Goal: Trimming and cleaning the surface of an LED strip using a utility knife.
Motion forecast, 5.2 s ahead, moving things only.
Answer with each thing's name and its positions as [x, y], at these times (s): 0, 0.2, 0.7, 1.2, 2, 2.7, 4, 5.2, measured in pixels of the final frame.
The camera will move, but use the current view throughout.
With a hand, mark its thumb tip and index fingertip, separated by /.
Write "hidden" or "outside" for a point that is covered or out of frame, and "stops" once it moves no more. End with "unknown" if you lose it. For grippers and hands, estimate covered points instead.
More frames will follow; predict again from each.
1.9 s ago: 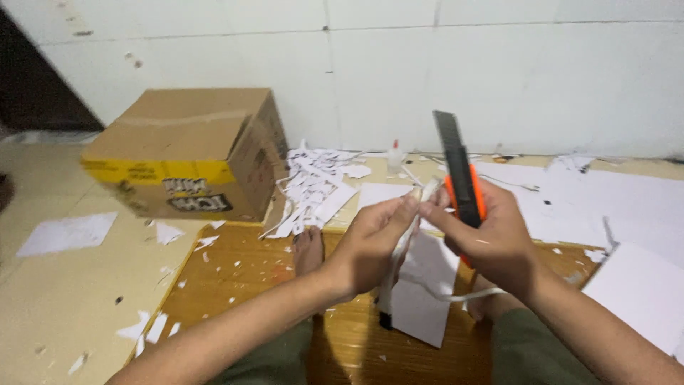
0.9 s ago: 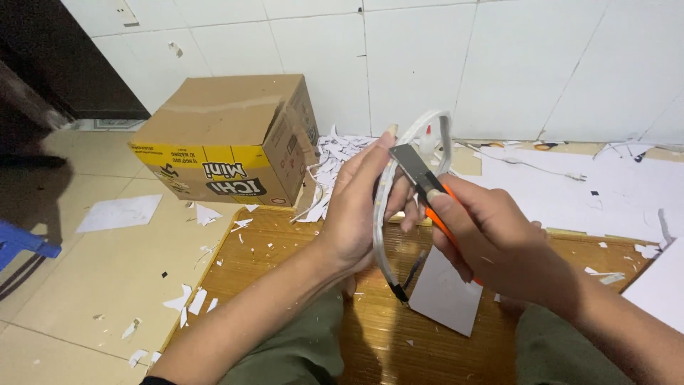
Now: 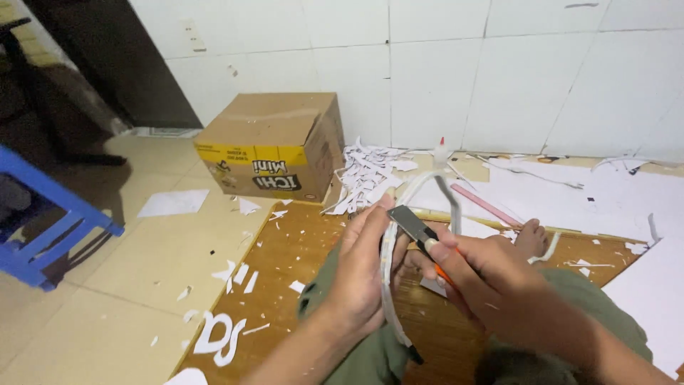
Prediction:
orange and black utility knife: [431, 248] [427, 272] [428, 275] [456, 251] [422, 206] [407, 234] [426, 252] [408, 238]
white LED strip: [415, 184] [409, 209] [410, 203] [401, 194] [399, 212] [394, 245] [399, 248] [374, 238]
left hand: [386, 200]/[407, 226] [373, 223]/[401, 245] [372, 221]/[396, 265] [385, 169]/[415, 186] [408, 219]/[404, 198] [386, 200]/[388, 219] [347, 186]/[371, 203] [373, 198]/[383, 207]
right hand: [440, 258]/[428, 286] [429, 287]/[416, 299] [429, 289]/[419, 313] [434, 285]/[447, 302] [409, 221]/[420, 232] [392, 251]/[401, 253] [412, 276]/[421, 277] [398, 242]/[398, 256]

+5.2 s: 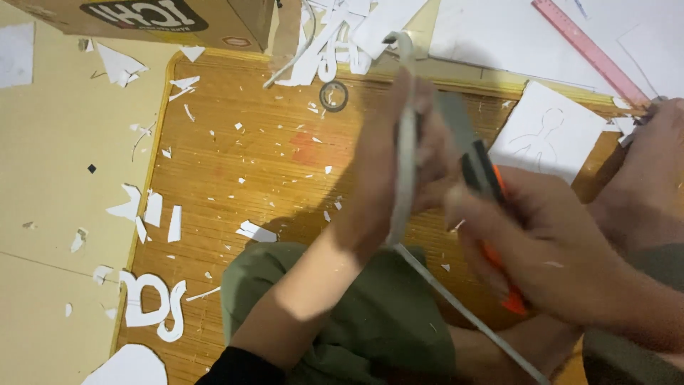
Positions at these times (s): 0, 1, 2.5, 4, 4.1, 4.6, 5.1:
orange and black utility knife: [483, 190] [496, 217] [491, 205] outside outside [531, 157] [531, 147]
white LED strip: [402, 209] [398, 247] [406, 261] hidden outside [462, 143] [483, 134]
left hand: [399, 81]/[428, 115] [370, 74]/[403, 123] [407, 65]/[422, 123] unknown
right hand: [457, 204]/[451, 229] [491, 226]/[503, 256] [483, 229]/[511, 250] unknown

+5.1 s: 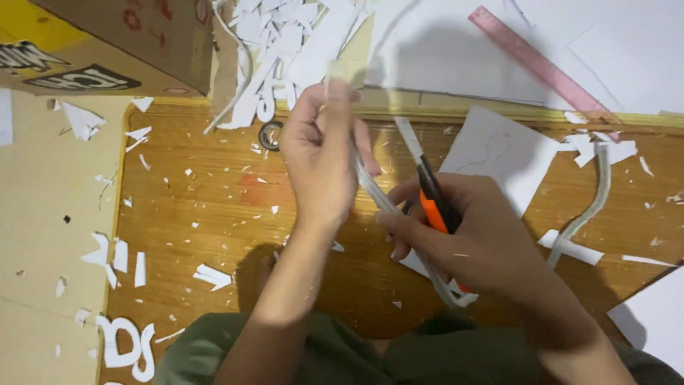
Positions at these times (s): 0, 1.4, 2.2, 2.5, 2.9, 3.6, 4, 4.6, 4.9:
orange and black utility knife: [432, 198] [385, 221] [396, 232] [393, 232] [390, 223] [391, 235] [373, 285] [414, 221] [436, 179]
white LED strip: [374, 192] [324, 261] [321, 270] [315, 275] [338, 276] [330, 280] [318, 248] [336, 235] [357, 167]
left hand: [336, 93]/[368, 102] [315, 104]/[322, 142] [341, 118]/[342, 162] [345, 120]/[342, 163] [343, 116]/[347, 159] [349, 120]/[346, 163] [308, 101]/[307, 139] [255, 89]/[292, 106] [284, 87]/[330, 94]
right hand: [390, 228]/[390, 212] [370, 232]/[392, 248] [386, 243]/[392, 259] [381, 244]/[396, 257] [375, 229]/[398, 242] [376, 250]/[405, 273] [349, 329]/[404, 320] [381, 241]/[409, 236] [416, 192]/[441, 199]

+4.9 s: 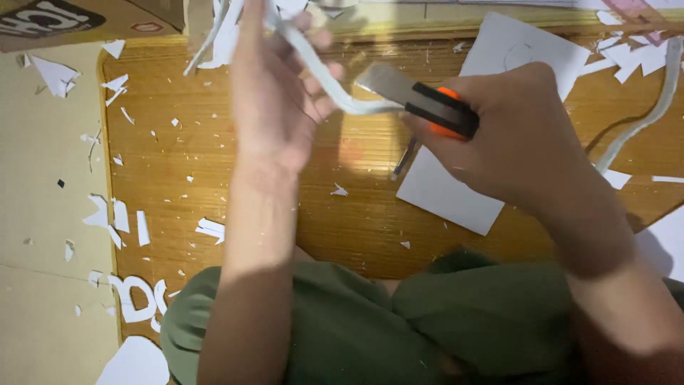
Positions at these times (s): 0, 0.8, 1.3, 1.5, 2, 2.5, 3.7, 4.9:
orange and black utility knife: [438, 108] [357, 213] [361, 189] [359, 175] [426, 137] [381, 153] [401, 166] [405, 174]
white LED strip: [347, 104] [328, 161] [342, 197] [331, 196] [355, 127] [325, 166] [322, 186] [308, 165]
left hand: [251, 9]/[309, 19] [246, 38]/[293, 62] [284, 31]/[300, 69] [275, 28]/[296, 49] [237, 41]/[313, 73] [292, 25]/[309, 88] [265, 17]/[285, 102] [286, 47]/[268, 90]
right hand: [416, 126]/[445, 131] [332, 236]/[372, 237] [358, 176]/[387, 221] [353, 187]/[372, 223] [377, 170]/[390, 179] [375, 157]/[368, 186] [385, 184]/[407, 200] [384, 190]/[415, 207]

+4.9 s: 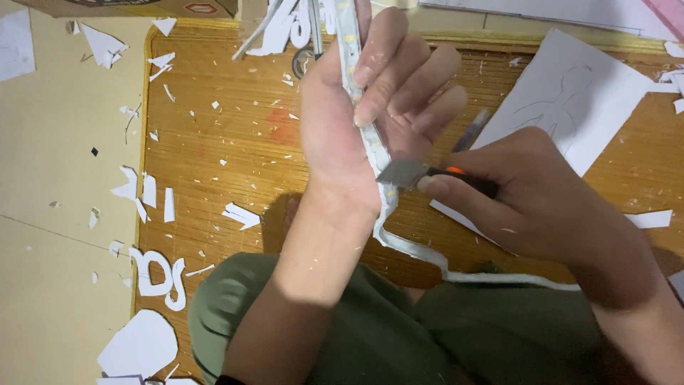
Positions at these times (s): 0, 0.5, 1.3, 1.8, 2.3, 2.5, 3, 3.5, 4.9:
orange and black utility knife: [454, 178] [425, 194] [622, 68] [550, 72] [566, 68] [560, 85] [623, 29] [585, 84] [444, 232]
white LED strip: [376, 155] [356, 147] [460, 77] [470, 71] [438, 23] [456, 21] outside outside [371, 141]
left hand: [374, 34]/[353, 75] [301, 26]/[296, 72] [379, 19]/[403, 82] [456, 78]/[443, 141] outside/[368, 10] [355, 5]/outside outside outside [271, 3]/outside
right hand: [432, 191]/[459, 212] [389, 239]/[410, 220] [551, 88]/[545, 86] [499, 74]/[496, 84] [508, 80]/[504, 86] [495, 103]/[491, 94] [562, 53]/[591, 54] [540, 131]/[547, 147] [448, 278]/[432, 275]

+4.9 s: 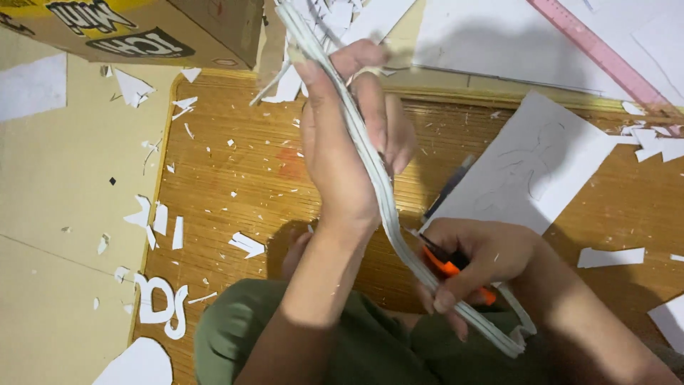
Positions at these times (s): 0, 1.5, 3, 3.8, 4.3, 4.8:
orange and black utility knife: [447, 264] [431, 191] [418, 217] [438, 208] [478, 154] [473, 151]
white LED strip: [379, 182] [356, 186] [375, 161] [376, 159] [397, 171] [389, 161]
left hand: [301, 74]/[379, 47] [351, 52]/[369, 97] [335, 52]/[415, 31] [352, 51]/[397, 95] [401, 83]/[423, 145] [414, 71]/[464, 93]
right hand: [450, 309]/[436, 306] [412, 195]/[428, 218] [376, 225]/[387, 218] [380, 246]/[418, 202] [482, 138]/[471, 179] [469, 146]/[448, 156]

